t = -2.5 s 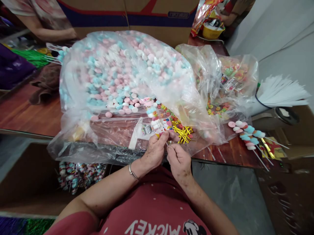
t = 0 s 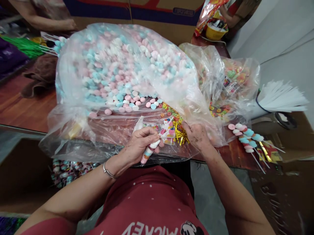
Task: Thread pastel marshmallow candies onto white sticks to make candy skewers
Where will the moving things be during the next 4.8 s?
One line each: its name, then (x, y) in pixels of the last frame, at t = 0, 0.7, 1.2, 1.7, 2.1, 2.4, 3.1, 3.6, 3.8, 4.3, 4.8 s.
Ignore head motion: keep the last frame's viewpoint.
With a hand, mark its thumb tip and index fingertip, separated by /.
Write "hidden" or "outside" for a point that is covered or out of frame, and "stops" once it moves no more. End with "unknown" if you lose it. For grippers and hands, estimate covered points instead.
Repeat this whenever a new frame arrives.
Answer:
wrapped marshmallow skewer: (151, 149) (154, 149) (150, 147) (150, 147) (149, 148) (150, 148) (160, 151) (158, 152) (156, 150) (147, 163) (154, 159)
gold twist tie: hidden hidden hidden hidden hidden (177, 137) (166, 137) (163, 138) (163, 138) hidden hidden
left hand: (162, 135)/(157, 140) (164, 136)/(160, 139) (158, 134)/(154, 136) (158, 134)/(153, 136) (158, 134)/(153, 137) (159, 135)/(154, 138) (166, 139)/(164, 142) (164, 139)/(160, 138) (163, 137)/(160, 140) (163, 165)/(166, 165) (162, 160)/(166, 162)
right hand: (184, 127)/(183, 130) (181, 124)/(179, 123) (181, 128)/(181, 129) (184, 129)/(184, 129) (183, 128)/(182, 130) (175, 126)/(173, 126) (170, 131)/(171, 132) (167, 138)/(167, 141) (168, 139)/(163, 139) (164, 162)/(160, 161) (167, 158)/(166, 157)

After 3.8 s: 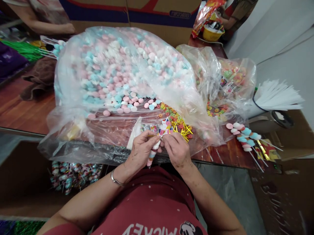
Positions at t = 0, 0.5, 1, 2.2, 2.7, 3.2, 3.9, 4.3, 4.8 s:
wrapped marshmallow skewer: (154, 150) (146, 163) (152, 159) (135, 134) hidden hidden hidden hidden hidden
clear printed candy wrapper: hidden hidden hidden (153, 130) (153, 130) (153, 130) (159, 130) (160, 134) (161, 143)
gold twist tie: (161, 138) hidden hidden (130, 158) hidden hidden hidden hidden hidden
left hand: (161, 137)/(158, 139) (161, 165)/(165, 165) (160, 160)/(164, 161) (137, 135)/(143, 136) unknown
right hand: (166, 139)/(161, 139) (162, 161)/(159, 160) (165, 158)/(164, 157) (137, 152)/(133, 158) (166, 124)/(162, 122) (166, 122)/(163, 123) (169, 124)/(165, 121) (173, 126)/(177, 136) (217, 141)/(210, 137)

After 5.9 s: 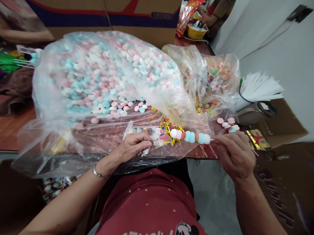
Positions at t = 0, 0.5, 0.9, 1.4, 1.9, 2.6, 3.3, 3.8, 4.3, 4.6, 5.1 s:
pink, blue and white marshmallow skewer: (190, 136) (176, 149) (169, 155) (162, 149) (157, 145) (137, 144) (139, 140) (142, 137) stops
clear printed candy wrapper: (146, 145) (152, 151) (147, 160) (143, 152) (132, 142) (114, 126) (123, 121) (127, 120) (128, 128) (127, 128) (131, 125)
left hand: (152, 143)/(151, 149) (156, 149)/(153, 157) (163, 159)/(167, 157) (157, 161)/(156, 151) (155, 147)/(166, 139) (125, 118)/(125, 122) (134, 113)/(134, 123) (120, 113)/(131, 116) (128, 111)/(127, 121) (129, 112)/(127, 124) (141, 122)/(141, 125)
right hand: (215, 140)/(209, 137) (201, 145)/(197, 145) (191, 148)/(186, 149) (185, 145)/(181, 147) (175, 147)/(170, 151) (160, 154)/(154, 152) (151, 154)/(150, 161) (157, 154)/(153, 156) (158, 149)/(154, 157) (154, 153)/(152, 155) (151, 150)/(151, 156)

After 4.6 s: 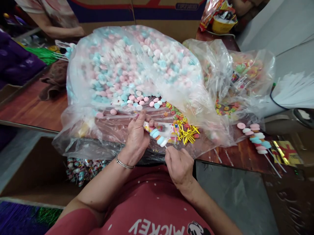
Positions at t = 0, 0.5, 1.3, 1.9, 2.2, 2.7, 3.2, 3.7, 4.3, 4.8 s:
pink, blue and white marshmallow skewer: (155, 134) (156, 133) (153, 135) (154, 136) (154, 136) (159, 130) (157, 133) (158, 133) (158, 135) (157, 126)
clear printed candy wrapper: (143, 122) (147, 120) (140, 119) (141, 117) (141, 116) (149, 115) (143, 118) (150, 120) (149, 126) (156, 125)
left hand: (148, 107)/(144, 119) (159, 118)/(157, 121) (142, 107)/(140, 115) (147, 106)/(146, 119) (149, 107)/(147, 118) (157, 119)/(158, 119) (149, 110)/(147, 117) (158, 116)/(157, 123) (152, 110)/(149, 118) (168, 123)/(163, 123)
right hand: (167, 151)/(164, 153) (165, 147)/(164, 153) (167, 151)/(163, 156) (163, 152)/(161, 158) (162, 152)/(163, 157) (169, 146)/(165, 151) (171, 149)/(168, 153) (168, 145)/(166, 151) (169, 149)/(167, 155) (168, 144)/(162, 143)

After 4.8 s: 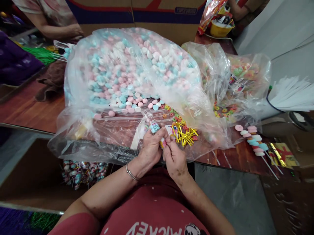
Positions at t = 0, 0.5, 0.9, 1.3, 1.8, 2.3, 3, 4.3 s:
pink, blue and white marshmallow skewer: (155, 128) (156, 118) (160, 117) (156, 145) hidden hidden (162, 159) (151, 174)
clear printed candy wrapper: (154, 127) (156, 118) (160, 117) (156, 145) hidden hidden (162, 159) (151, 174)
gold twist tie: hidden hidden hidden hidden hidden (185, 138) (170, 133) hidden
left hand: (166, 126)/(162, 125) (170, 134)/(174, 139) (174, 141)/(174, 149) (175, 173)/(180, 175) (169, 170)/(169, 171) (157, 143)/(157, 148) (175, 146)/(167, 149) (165, 186)/(162, 184)
right hand: (166, 146)/(161, 145) (166, 148)/(162, 151) (173, 144)/(171, 140) (170, 150)/(169, 155) (169, 167)/(167, 172) (182, 136)/(179, 142) (179, 139)/(172, 140) (164, 175)/(167, 177)

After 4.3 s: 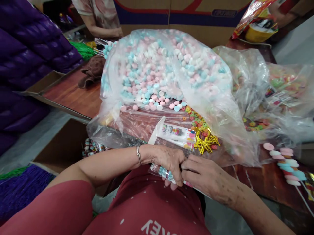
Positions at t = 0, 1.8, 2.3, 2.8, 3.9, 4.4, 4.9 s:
pink, blue and white marshmallow skewer: (168, 174) (183, 137) (129, 137) hidden hidden hidden hidden
clear printed candy wrapper: (168, 174) (183, 137) (129, 137) hidden hidden hidden hidden
clear printed candy wrapper: (176, 134) (176, 134) (176, 134) (176, 134) (180, 136) (184, 148) (194, 167)
left hand: (182, 190)/(179, 188) (191, 149)/(191, 150) (128, 156)/(136, 141) (100, 146)/(103, 139) (182, 138)/(178, 134) (189, 154)/(185, 156) (199, 166)/(192, 169)
right hand: (182, 179)/(183, 182) (182, 162)/(179, 157) (173, 158)/(172, 159) (197, 147)/(196, 145) (190, 141)/(184, 139) (202, 155)/(195, 155) (211, 166)/(208, 177)

